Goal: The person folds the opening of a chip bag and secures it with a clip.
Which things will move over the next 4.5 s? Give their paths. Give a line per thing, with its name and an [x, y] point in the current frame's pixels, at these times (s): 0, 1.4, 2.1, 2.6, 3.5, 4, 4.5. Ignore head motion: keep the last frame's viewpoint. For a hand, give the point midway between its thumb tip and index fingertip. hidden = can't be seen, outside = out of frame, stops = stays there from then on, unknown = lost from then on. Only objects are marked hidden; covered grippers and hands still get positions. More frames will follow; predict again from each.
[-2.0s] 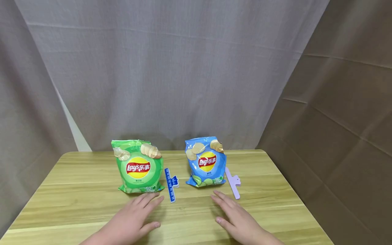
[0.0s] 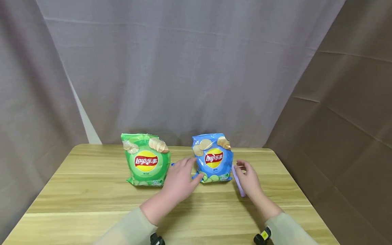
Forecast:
left hand: [206, 165] [225, 139] [224, 137] [223, 138] [224, 140] stops

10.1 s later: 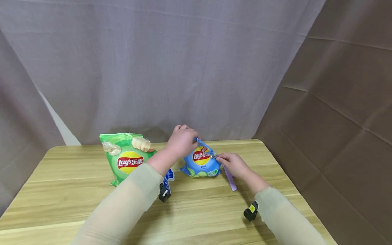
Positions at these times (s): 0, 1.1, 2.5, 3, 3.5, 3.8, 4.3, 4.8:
right hand: [223, 158] [222, 158] [238, 164] [243, 171] stops

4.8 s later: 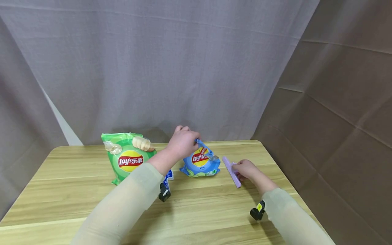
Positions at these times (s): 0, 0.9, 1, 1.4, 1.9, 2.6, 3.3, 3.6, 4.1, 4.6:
light purple bag clip: [232, 171] [233, 168] [233, 167] [233, 166] [233, 163] [232, 167] [227, 164] [226, 163] [224, 161] [221, 160]
right hand: [240, 169] [240, 165] [240, 164] [242, 162] [243, 160] [243, 164] [237, 162] [235, 161] [234, 159] [232, 157]

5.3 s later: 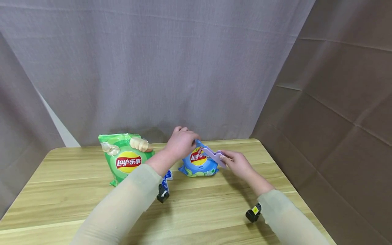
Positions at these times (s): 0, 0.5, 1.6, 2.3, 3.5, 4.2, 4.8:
light purple bag clip: [216, 157] [212, 155] [212, 154] [211, 154] [212, 153] [210, 152] [209, 151]

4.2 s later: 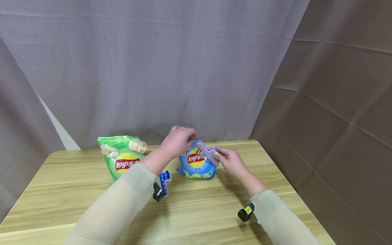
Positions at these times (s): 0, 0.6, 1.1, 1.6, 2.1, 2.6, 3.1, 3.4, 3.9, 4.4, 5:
left hand: [202, 140] [203, 139] [204, 139] [201, 138] [198, 137] [197, 140] [195, 142] [194, 142] [189, 144] [179, 152] [159, 171]
right hand: [220, 150] [220, 149] [219, 149] [217, 149] [217, 149] [217, 151] [219, 155] [224, 158] [233, 166] [238, 177] [229, 182]

